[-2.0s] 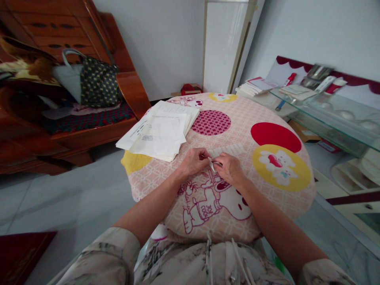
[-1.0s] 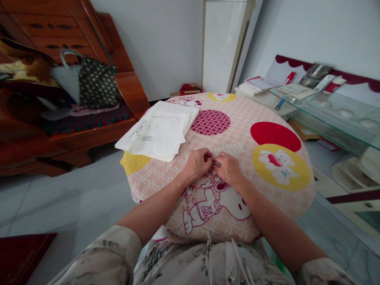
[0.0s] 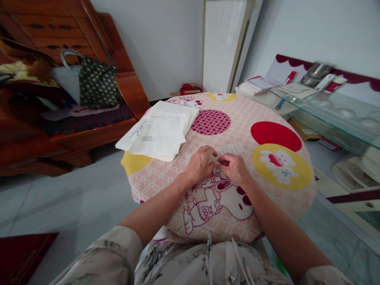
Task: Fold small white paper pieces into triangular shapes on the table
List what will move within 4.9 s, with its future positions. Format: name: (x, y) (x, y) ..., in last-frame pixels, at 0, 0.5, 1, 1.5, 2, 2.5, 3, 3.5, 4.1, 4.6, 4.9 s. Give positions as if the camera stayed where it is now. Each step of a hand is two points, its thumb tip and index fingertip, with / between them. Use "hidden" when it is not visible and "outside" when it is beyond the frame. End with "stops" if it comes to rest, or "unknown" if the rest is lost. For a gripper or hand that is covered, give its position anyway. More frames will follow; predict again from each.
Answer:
left hand: (210, 163)/(215, 158) (212, 164)/(216, 164) (212, 165)/(213, 166) (211, 165)/(213, 166) (212, 166)/(214, 166) (211, 162)/(214, 163) (211, 160)/(213, 162) (212, 161)/(215, 162) (213, 163)/(215, 165) (220, 170)/(222, 161) (218, 167)/(219, 155)
right hand: (218, 165)/(217, 164) (220, 163)/(219, 166) (226, 166)/(222, 166) (228, 166)/(222, 167) (226, 166)/(228, 169) (226, 163)/(225, 163) (227, 163)/(225, 167) (226, 160)/(228, 161) (227, 162)/(237, 169) (228, 161)/(241, 168) (234, 153)/(242, 164)

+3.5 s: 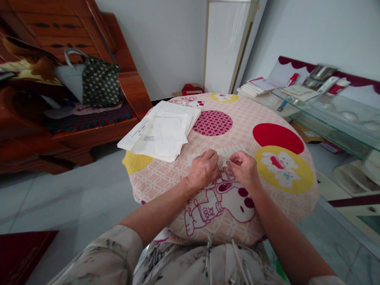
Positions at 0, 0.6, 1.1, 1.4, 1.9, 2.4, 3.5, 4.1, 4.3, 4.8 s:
small folded paper triangle: (223, 162) (223, 165) (224, 164) (225, 161) (227, 160) (225, 161) (241, 139) (242, 119) (241, 118) (239, 116)
left hand: (214, 162)/(217, 164) (215, 164)/(217, 166) (222, 172)/(224, 162) (220, 168)/(221, 157) (216, 165)/(225, 160) (210, 161)/(216, 164) (211, 162)/(223, 152) (217, 168)/(222, 167) stops
right hand: (228, 161)/(230, 163) (229, 164)/(240, 171) (230, 162)/(243, 170) (236, 154)/(244, 166) (225, 162)/(223, 161) (234, 165)/(228, 162) (247, 144)/(242, 147) (246, 122)/(242, 123) (245, 121)/(241, 123) (243, 119)/(239, 121)

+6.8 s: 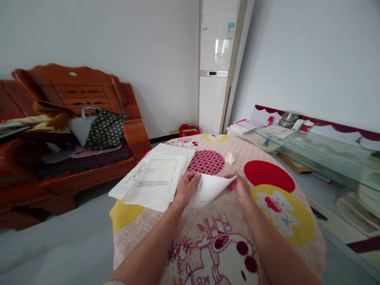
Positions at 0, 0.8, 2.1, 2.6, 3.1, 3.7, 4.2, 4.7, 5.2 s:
small white paper sheet: (212, 188) (216, 178) (209, 178) (215, 183) (215, 194) (217, 196) stops
left hand: (202, 173)/(198, 181) (200, 176)/(197, 172) (206, 190)/(213, 185) (210, 187)/(208, 195) (202, 189)/(199, 177) (203, 194)/(201, 178) (203, 195)/(204, 182) (203, 194)/(203, 184) (203, 193)/(202, 184)
right hand: (234, 171)/(225, 178) (232, 174)/(233, 176) (230, 173)/(230, 182) (226, 182)/(225, 184) (224, 191)/(224, 191) (227, 197)/(230, 198) (228, 194)/(230, 198) stops

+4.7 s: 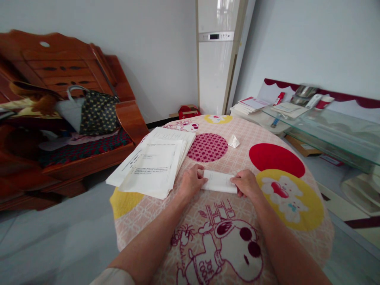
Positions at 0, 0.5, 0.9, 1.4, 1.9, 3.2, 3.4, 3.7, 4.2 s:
left hand: (204, 180)/(204, 170) (204, 179)/(203, 170) (205, 179)/(202, 170) (204, 179)/(208, 168) (215, 183)/(220, 180) (215, 187)/(222, 180) (216, 188)/(222, 179) (216, 188)/(222, 184) (213, 189)/(221, 183)
right hand: (232, 179)/(233, 185) (233, 179)/(233, 184) (233, 179)/(234, 184) (232, 179)/(234, 184) (233, 180)/(234, 185) (234, 180)/(234, 185) (236, 178)/(236, 182) (223, 179)/(221, 182) (223, 190)/(221, 191)

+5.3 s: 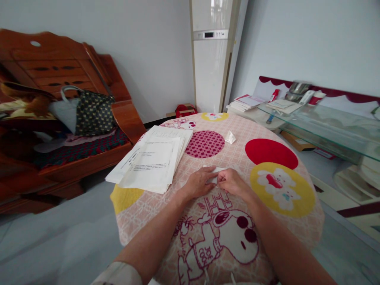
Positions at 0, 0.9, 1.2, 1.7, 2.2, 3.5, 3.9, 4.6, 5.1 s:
small white paper sheet: (217, 175) (214, 176) (218, 178) (215, 176) (216, 193) (221, 180) (216, 169) (216, 171) (215, 184)
left hand: (214, 185)/(220, 174) (205, 185)/(213, 177) (211, 187)/(217, 178) (211, 175)/(214, 177) (213, 179)/(214, 181) (213, 172)/(212, 172) (211, 172)/(208, 164) (210, 171)/(208, 167) (208, 170)/(208, 167)
right hand: (221, 185)/(220, 186) (222, 186)/(220, 186) (224, 176)/(222, 177) (219, 178)/(217, 181) (219, 179)/(222, 185) (225, 169)/(228, 173) (221, 173)/(220, 173) (223, 169)/(224, 172) (222, 176)/(226, 182)

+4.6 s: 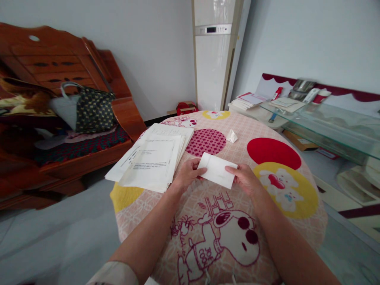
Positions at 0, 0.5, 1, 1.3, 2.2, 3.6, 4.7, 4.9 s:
small white paper sheet: (217, 170) (215, 184) (215, 183) (216, 184) (217, 181) (215, 173) stops
left hand: (211, 170)/(209, 166) (208, 169)/(208, 166) (204, 171)/(211, 164) (214, 181)/(222, 183) (214, 196)/(222, 189) (207, 171)/(205, 162) (206, 172)/(204, 161) (206, 171)/(209, 162)
right hand: (224, 169)/(225, 172) (223, 176)/(227, 182) (225, 182)/(229, 186) (227, 181)/(227, 183) (229, 180)/(223, 180) (225, 175)/(226, 164) stops

